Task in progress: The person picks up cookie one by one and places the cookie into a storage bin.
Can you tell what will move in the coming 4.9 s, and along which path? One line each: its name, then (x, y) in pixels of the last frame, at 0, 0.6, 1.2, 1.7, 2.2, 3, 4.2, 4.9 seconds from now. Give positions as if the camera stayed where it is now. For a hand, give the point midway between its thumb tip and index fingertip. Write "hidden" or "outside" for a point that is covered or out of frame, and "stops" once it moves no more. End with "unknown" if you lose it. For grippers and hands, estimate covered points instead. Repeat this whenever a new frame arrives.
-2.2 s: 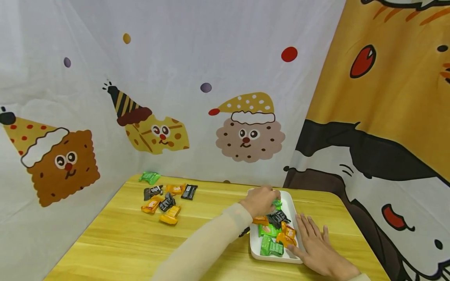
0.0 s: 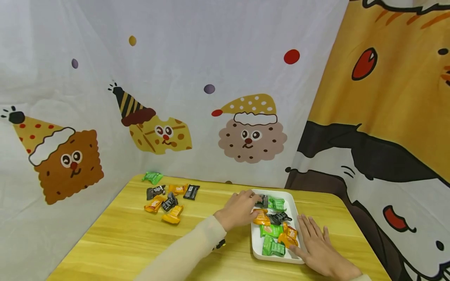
yellow-orange wrapped cookie: (173, 214) (173, 214) hidden hidden (177, 210) (177, 210) (181, 211) (182, 212)
left hand: (262, 207) (231, 209) (208, 207) (189, 206) (181, 213) stops

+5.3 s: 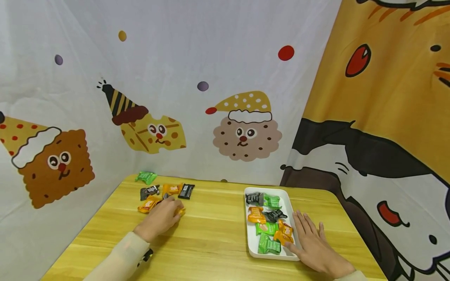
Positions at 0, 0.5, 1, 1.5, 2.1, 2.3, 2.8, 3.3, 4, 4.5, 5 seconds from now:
yellow-orange wrapped cookie: (180, 211) (186, 209) (196, 208) (211, 209) (229, 214) (236, 216) hidden hidden (258, 240) (255, 235) (255, 235)
left hand: (183, 213) (188, 212) (198, 212) (213, 213) (231, 218) (236, 219) (251, 223) (261, 238) (258, 237) (243, 222) (219, 209)

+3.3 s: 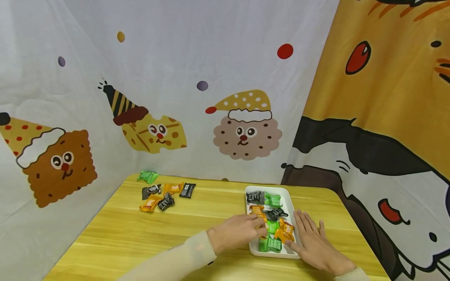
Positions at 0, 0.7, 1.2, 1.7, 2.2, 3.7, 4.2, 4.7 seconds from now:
left hand: (261, 236) (258, 236) (243, 220) (219, 208) (193, 201) (174, 205) (173, 208) (176, 205)

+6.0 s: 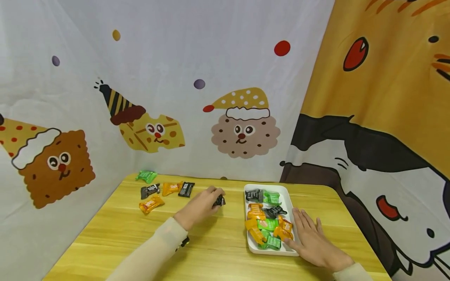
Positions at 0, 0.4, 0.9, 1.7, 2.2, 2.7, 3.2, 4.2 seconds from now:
crinkled black wrapped cookie: (219, 201) (235, 200) (254, 200) (274, 212) stops
left hand: (224, 202) (240, 202) (259, 204) (278, 207) (269, 202) (249, 194) (222, 192) (193, 193)

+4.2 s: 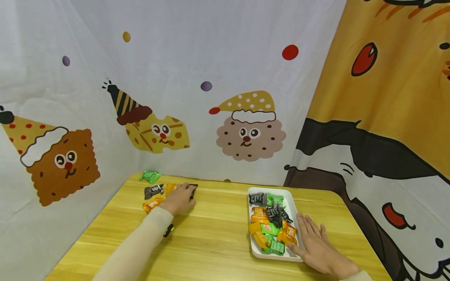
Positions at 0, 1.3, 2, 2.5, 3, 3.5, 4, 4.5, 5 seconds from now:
flat black wrapped cookie: (192, 190) (196, 196) (197, 197) (202, 197) (212, 195) (229, 195) (251, 198) (266, 204) (269, 206)
left hand: (196, 195) (197, 199) (197, 199) (203, 198) (214, 197) (231, 196) (253, 199) (266, 205) (269, 206)

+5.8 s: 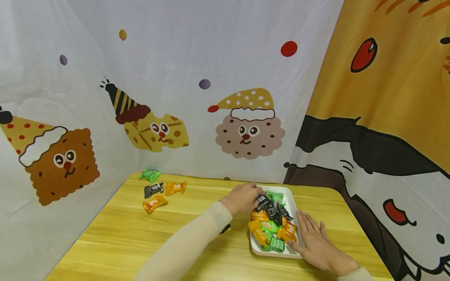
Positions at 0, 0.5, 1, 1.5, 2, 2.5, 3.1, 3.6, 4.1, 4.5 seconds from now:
orange wrapped cookie: (155, 203) (155, 203) (155, 203) (158, 202) (161, 202) (161, 201) (162, 202) (162, 202) (166, 202) (170, 203)
left hand: (263, 199) (233, 193) (201, 196) (175, 199) (165, 202) (163, 204) (162, 205) (162, 206) (165, 206) (170, 206)

